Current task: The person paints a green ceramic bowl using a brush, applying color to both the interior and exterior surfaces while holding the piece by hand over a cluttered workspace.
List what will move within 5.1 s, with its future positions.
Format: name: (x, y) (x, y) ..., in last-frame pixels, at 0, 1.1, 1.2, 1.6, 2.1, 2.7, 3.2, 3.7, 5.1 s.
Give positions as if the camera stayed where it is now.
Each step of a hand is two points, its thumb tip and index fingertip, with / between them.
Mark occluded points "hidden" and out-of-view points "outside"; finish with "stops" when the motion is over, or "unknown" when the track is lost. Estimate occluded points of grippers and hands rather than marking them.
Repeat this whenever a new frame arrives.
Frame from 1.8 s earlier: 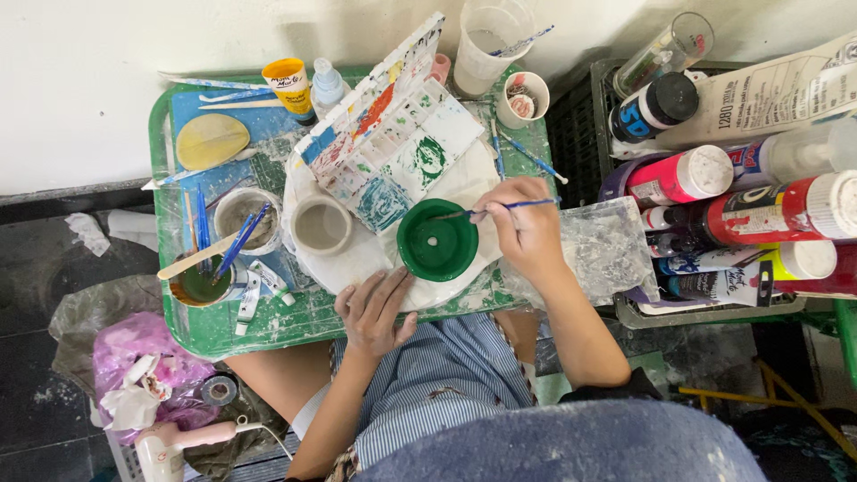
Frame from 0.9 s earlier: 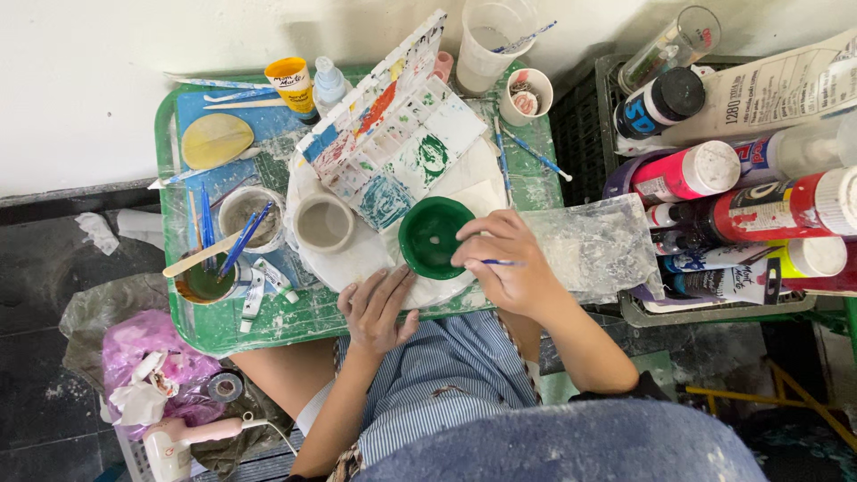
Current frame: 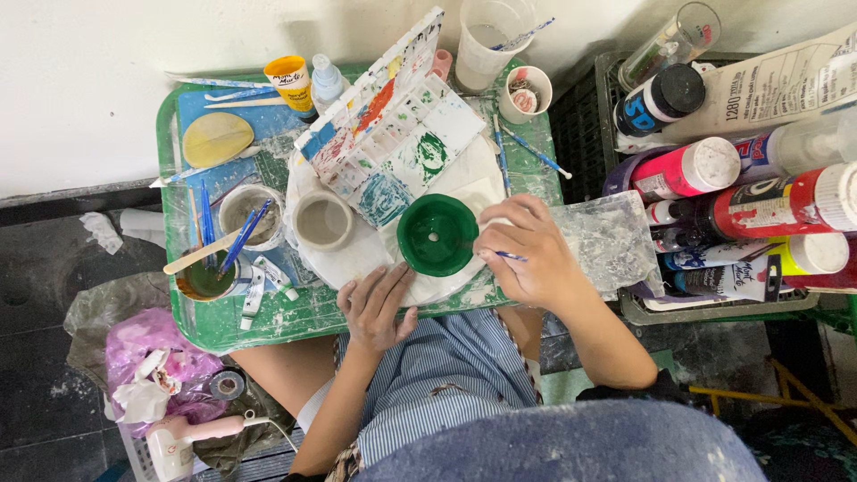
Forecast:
blue paintbrush: (498, 253) (485, 231) (474, 249) (487, 211) (484, 215) (492, 217) (482, 236) (485, 247) (501, 218)
right hand: (486, 252)/(484, 252) (473, 227)/(473, 232) (466, 245)/(470, 248) (475, 207)/(474, 213) (473, 213)/(470, 224) (473, 218)/(465, 230) (462, 236)/(463, 236) (479, 238)/(477, 250) (473, 219)/(487, 212)

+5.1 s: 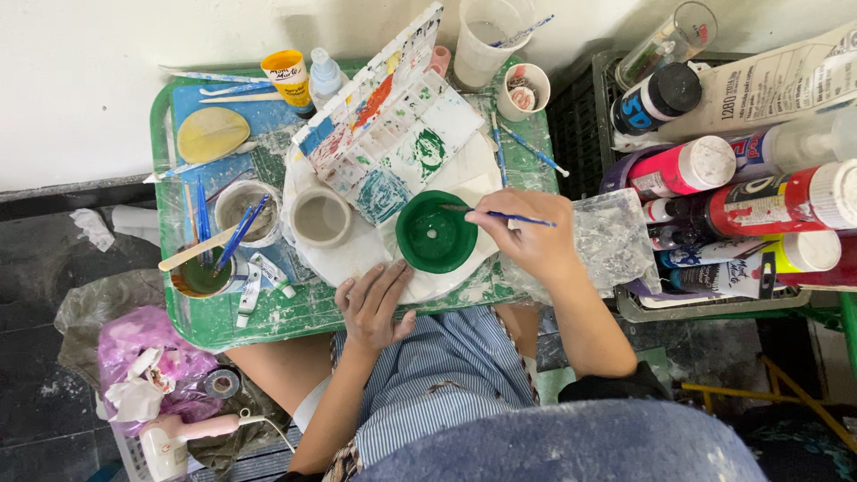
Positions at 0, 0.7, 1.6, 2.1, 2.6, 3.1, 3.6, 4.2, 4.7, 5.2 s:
blue paintbrush: (498, 216) (557, 242) (562, 281) (534, 252) (518, 211) (483, 207) (481, 211) (489, 190) (509, 181) (462, 240)
unpainted clay mug: (320, 217) (320, 217) (320, 220) (329, 233) stops
small clear spray bottle: (325, 76) (325, 76) (324, 82) (311, 99) stops
right hand: (471, 217)/(484, 209) (561, 237)/(552, 235) (564, 279)/(556, 270) (519, 243)/(517, 241) (489, 204)/(508, 218) (464, 205)/(477, 201) (463, 210)/(476, 208) (462, 196)/(482, 193) (481, 179)/(490, 183) (464, 238)/(451, 234)

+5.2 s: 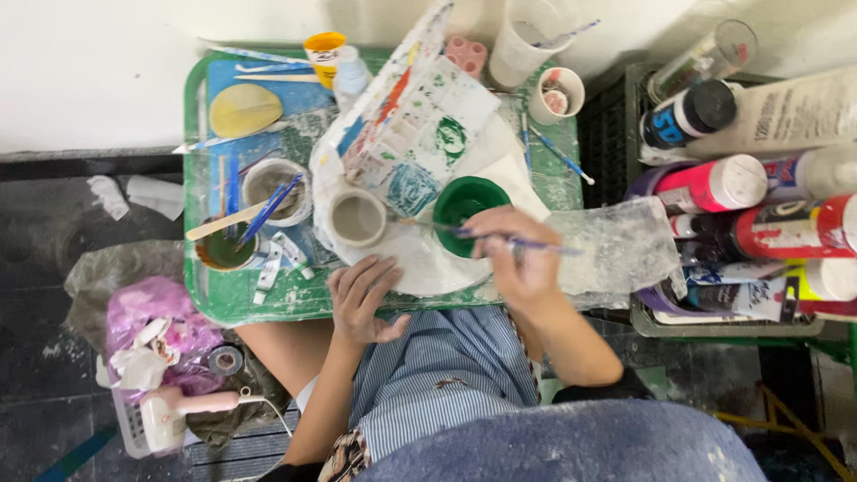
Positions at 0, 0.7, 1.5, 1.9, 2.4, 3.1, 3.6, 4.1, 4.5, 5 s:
blue paintbrush: (487, 236) (267, 274) (547, 213) (540, 202) (527, 210) (529, 209) (534, 201) (530, 197) (545, 192) (531, 199)
left hand: (413, 311)/(396, 271) (385, 280)/(377, 250) (388, 287)/(385, 265) stops
right hand: (489, 234)/(477, 229) (254, 285)/(254, 271) (534, 207)/(541, 207) (519, 196)/(530, 204) (508, 206)/(513, 208) (512, 202)/(514, 211) (528, 190)/(518, 199) (521, 191)/(516, 201) (537, 183)/(528, 196) (510, 200)/(518, 201)

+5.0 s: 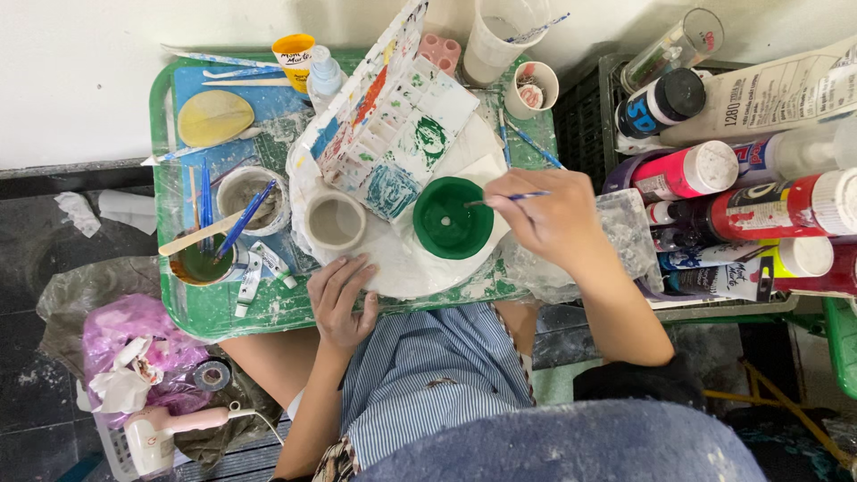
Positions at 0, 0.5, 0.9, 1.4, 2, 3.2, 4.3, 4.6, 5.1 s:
blue paintbrush: (509, 198) (484, 181) (515, 181) (500, 182) (498, 182) (553, 259) (520, 285) (513, 290) (523, 278)
green ceramic bowl: (453, 217) (453, 217) (453, 217) (453, 217) (453, 217) (424, 240) (441, 211) (440, 213) (445, 205)
unpainted clay mug: (335, 221) (335, 221) (335, 221) (335, 221) (335, 221) (313, 194) (325, 210) (324, 207) (330, 220)
small clear spray bottle: (324, 78) (324, 78) (324, 78) (324, 78) (324, 78) (351, 54) (318, 71) (321, 68) (306, 83)
left hand: (374, 287)/(370, 268) (374, 288)/(370, 268) (375, 288)/(371, 267) (375, 287)/(371, 267) (375, 287)/(371, 268) (335, 285)/(321, 262) (362, 294)/(360, 275) (358, 292)/(355, 274) (370, 303)/(369, 284)
right hand: (488, 200)/(496, 201) (464, 189)/(481, 186) (489, 182)/(504, 189) (476, 192)/(502, 189) (488, 175)/(500, 175) (551, 257)/(560, 257) (518, 279)/(507, 276) (515, 287)/(504, 283) (524, 274)/(510, 268)

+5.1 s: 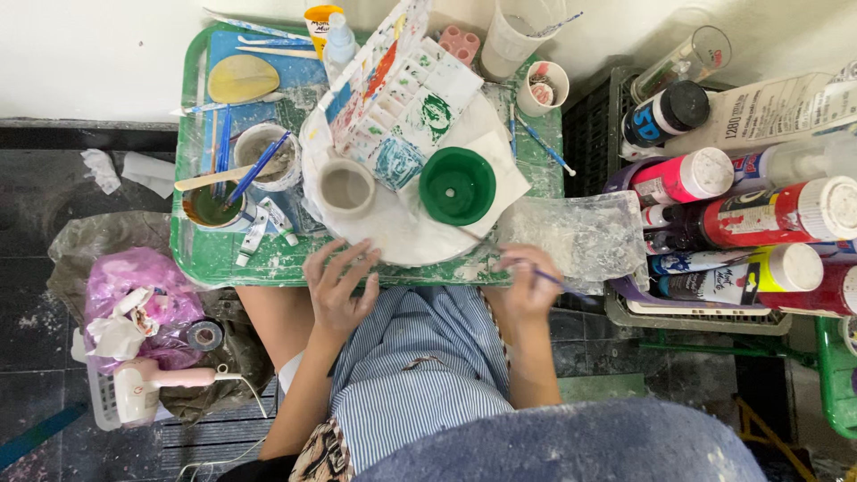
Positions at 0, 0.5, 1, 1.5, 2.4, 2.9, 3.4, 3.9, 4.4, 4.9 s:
blue paintbrush: (525, 265) (505, 261) (527, 263) (545, 258) (531, 263) (512, 267) (541, 250) (595, 269) (562, 253) (516, 219)
green ceramic bowl: (457, 185) (469, 166) (472, 159) (474, 159) (474, 159) (474, 159) (474, 159) (473, 158) (463, 188) (436, 207)
white folding paint palette: (399, 103) (384, 111) (378, 118) (380, 118) (380, 118) (380, 118) (380, 118) (379, 118) (396, 108) (413, 108)
unpainted clay mug: (344, 187) (371, 213) (382, 224) (385, 226) (385, 226) (385, 226) (385, 226) (382, 225) (349, 203) (329, 167)
small clear spray bottle: (340, 47) (315, 88) (309, 109) (308, 112) (308, 112) (308, 112) (308, 112) (305, 111) (326, 64) (368, 30)
left hand: (373, 273)/(375, 254) (337, 268)/(321, 251) (346, 259)/(333, 224) (347, 261)/(335, 228) (353, 262)/(338, 229) (354, 262)/(337, 229) (353, 263)/(338, 230) (351, 262)/(335, 229) (341, 266)/(312, 228) (389, 281)/(377, 254)
right hand: (526, 260)/(513, 255) (486, 254)/(496, 251) (516, 243)/(527, 250) (532, 239)/(540, 245) (515, 247)/(525, 251) (495, 255)/(506, 257) (528, 236)/(537, 239) (587, 248)/(597, 246) (558, 251)/(566, 247) (512, 218)/(510, 212)

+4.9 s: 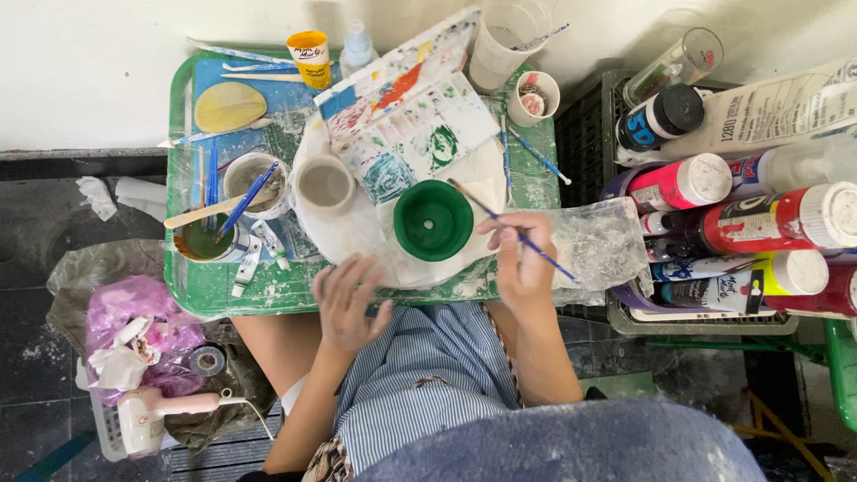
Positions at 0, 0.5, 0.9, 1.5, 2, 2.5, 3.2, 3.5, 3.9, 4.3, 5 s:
blue paintbrush: (512, 229) (477, 238) (480, 254) (531, 216) (503, 227) (494, 226) (498, 215) (510, 217) (520, 222) (480, 211) (518, 232)
green ceramic bowl: (433, 220) (426, 224) (441, 218) (464, 174) (455, 142) (446, 133) stops
white folding paint palette: (404, 123) (415, 123) (403, 122) (366, 148) (350, 171) (346, 181) stops
unpainted clay mug: (324, 185) (325, 174) (330, 193) (387, 252) (435, 249) (446, 243) stops
small clear spray bottle: (356, 51) (373, 44) (353, 58) (302, 156) (331, 219) (341, 233) stops
left hand: (389, 294)/(376, 268) (397, 298)/(392, 271) (411, 320)/(410, 285) (349, 297)/(346, 276) (360, 294)/(353, 273) (369, 304)/(364, 279) (345, 285)/(326, 254) (343, 282)/(324, 250) stops
right hand: (508, 229)/(505, 222) (471, 232)/(461, 233) (481, 241)/(469, 244) (534, 208)/(513, 215) (498, 218)/(491, 217) (484, 214)/(476, 217) (485, 209)/(486, 205) (496, 208)/(497, 208) (505, 212)/(505, 209) (474, 201)/(477, 198) (512, 222)/(509, 220)

